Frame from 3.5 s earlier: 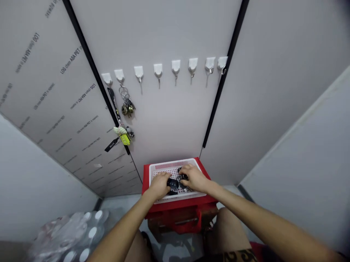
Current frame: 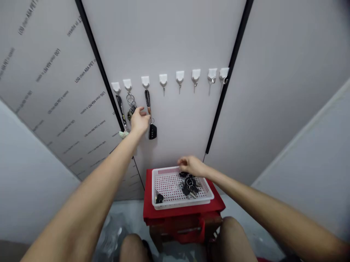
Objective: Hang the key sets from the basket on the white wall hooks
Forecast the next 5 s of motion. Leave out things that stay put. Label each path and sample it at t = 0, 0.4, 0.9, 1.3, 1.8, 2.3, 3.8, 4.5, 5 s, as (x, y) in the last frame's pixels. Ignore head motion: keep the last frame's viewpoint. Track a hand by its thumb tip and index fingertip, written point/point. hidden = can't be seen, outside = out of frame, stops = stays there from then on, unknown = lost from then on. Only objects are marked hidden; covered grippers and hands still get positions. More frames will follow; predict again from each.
key set with silver clip: (190, 186) (190, 186) (187, 188) (175, 179) (172, 176) (170, 178) (164, 108) stops
left hand: (149, 117)/(145, 109) (172, 178)/(176, 169) (177, 187)/(179, 187) (170, 172)/(169, 172) (171, 168)/(167, 170) (170, 162)/(172, 167) (162, 109)/(162, 105) (173, 180)/(176, 176) (174, 187)/(176, 181)
right hand: (180, 167)/(177, 166) (193, 187)/(185, 180) (199, 183)/(195, 184) (190, 180)/(182, 176) (171, 174)/(169, 170) (171, 181)/(167, 177) (165, 96)/(166, 98) (186, 176)/(186, 175) (181, 173)/(182, 175)

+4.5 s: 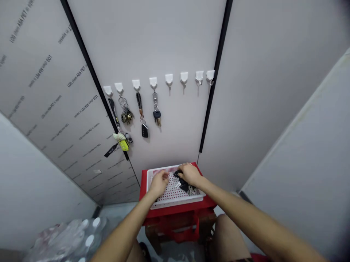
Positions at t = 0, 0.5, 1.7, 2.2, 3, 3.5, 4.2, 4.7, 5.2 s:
black key set with red emblem: (178, 174) (173, 177) (165, 96) (171, 99) (169, 102) stops
black and silver key set: hidden hidden (184, 178) (184, 178) (182, 180) (177, 145) (182, 98) stops
left hand: (167, 179)/(169, 175) (168, 186)/(170, 180) (165, 102)/(168, 100) (167, 121)/(167, 117) (178, 187)/(178, 178) (183, 149)/(183, 147) (183, 107)/(181, 103) (173, 163)/(174, 159) (175, 185)/(177, 182)
right hand: (180, 175)/(180, 174) (174, 172)/(175, 174) (172, 86)/(171, 89) (177, 101)/(175, 99) (184, 174)/(185, 179) (180, 138)/(181, 140) (187, 88)/(186, 88) (189, 145)/(186, 144) (185, 174)/(185, 176)

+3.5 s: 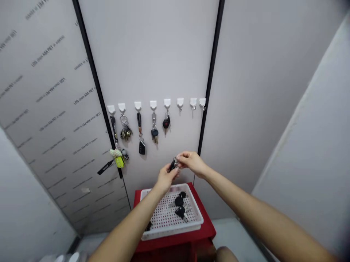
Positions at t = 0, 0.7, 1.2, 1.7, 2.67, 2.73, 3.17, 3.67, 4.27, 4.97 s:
black and silver key set: (174, 164) (179, 119) stops
black-headed keys on a ring: (180, 199) (180, 199) (180, 199) (178, 201) (182, 149) (186, 138) (194, 111) (194, 115) (193, 119) (193, 119)
black-headed keys on a ring: (180, 213) (180, 213) (180, 213) (180, 213) (180, 213) (180, 213) (180, 213) (180, 213) (173, 207) (187, 157)
left hand: (179, 169)/(179, 167) (179, 128)/(178, 124) (169, 184)/(170, 179) (170, 209)/(173, 205) (182, 156)/(186, 156) (184, 146)/(187, 145) (193, 121)/(191, 116) (183, 140)/(181, 135) (137, 203)/(137, 194) (184, 164)/(180, 155)
right hand: (177, 158)/(177, 160) (183, 112)/(183, 112) (185, 164)/(182, 163) (181, 196)/(181, 198) (185, 141)/(186, 143) (189, 131)/(190, 133) (198, 106)/(197, 107) unknown

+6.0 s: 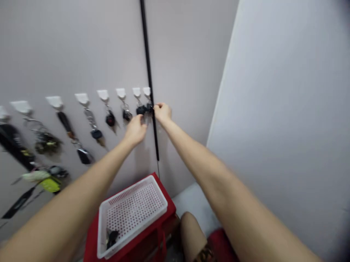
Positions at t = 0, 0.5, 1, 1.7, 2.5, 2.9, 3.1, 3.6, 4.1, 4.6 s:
lanyard keychain with neon green charm: (41, 176) (41, 176) (41, 176) (41, 176) outside outside outside outside outside outside
bunch of brass keys on rings: (46, 141) (46, 141) (46, 141) (46, 141) (26, 137) (17, 135) (16, 137) (11, 141) (17, 142) (17, 140)
black car fob with leather strap: (82, 152) (82, 152) (82, 152) (82, 152) (78, 142) (63, 147) (54, 154) (123, 207) hidden hidden
left hand: (145, 125)/(145, 116) (119, 190)/(116, 182) (74, 168)/(21, 135) (23, 150)/outside outside outside unknown
right hand: (156, 107)/(155, 109) (140, 186)/(139, 179) (84, 149)/(97, 112) (58, 141)/(65, 135) (29, 117)/(41, 120) (13, 118)/(24, 121) (13, 130)/(23, 132) (124, 213)/(121, 212) (13, 138)/(29, 126) (5, 115)/(10, 125)

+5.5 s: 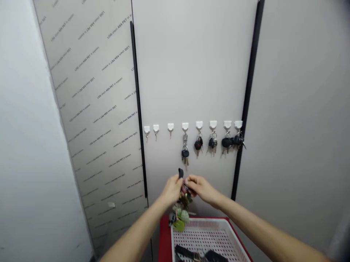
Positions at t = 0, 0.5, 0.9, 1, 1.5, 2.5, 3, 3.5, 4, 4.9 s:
lanyard keychain with neon green charm: (179, 215) (184, 224) (188, 231) stops
bunch of brass keys on rings: (187, 196) (211, 248) (204, 240) stops
key set with silver clip: (185, 152) (185, 152) (185, 152) (185, 152) (194, 147) hidden hidden hidden hidden hidden
black key set with red emblem: (199, 143) (199, 143) (199, 143) (199, 143) (199, 143) (199, 143) (201, 143) (203, 144) (199, 139) (217, 184)
black and silver key set: (213, 143) (213, 143) (213, 143) (213, 143) (214, 141) (219, 249) hidden hidden hidden hidden
black-headed keys on a ring: (227, 143) (227, 143) (227, 143) (227, 143) (227, 143) (227, 143) (227, 142) (228, 142) (233, 141) (242, 147)
black-headed keys on a ring: (238, 140) (238, 140) (238, 140) (238, 140) (238, 140) (238, 140) (237, 143) (235, 140) (238, 139) (249, 145)
right hand: (184, 182)/(186, 187) (219, 240)/(211, 241) (217, 198)/(212, 195) (218, 165)/(216, 160) (221, 136)/(218, 143) (224, 243)/(222, 251) (236, 143)/(243, 139) (231, 143)/(243, 136) (238, 142)/(239, 136) (249, 145)/(247, 143)

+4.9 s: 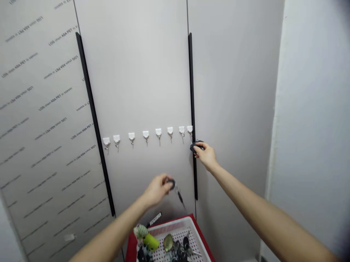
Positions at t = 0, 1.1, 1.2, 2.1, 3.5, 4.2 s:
lanyard keychain with neon green charm: (147, 239) (147, 239) (147, 239) (147, 239) (132, 211) (113, 241)
left hand: (172, 185)/(174, 184) (156, 207)/(156, 219) (149, 189)/(151, 206) (140, 211)/(136, 219) (125, 200)/(122, 202) (112, 209)/(117, 205)
right hand: (194, 147)/(194, 145) (167, 199)/(170, 217) (166, 181)/(166, 202) (151, 209)/(157, 224) (136, 230)/(137, 235) (112, 197)/(112, 207)

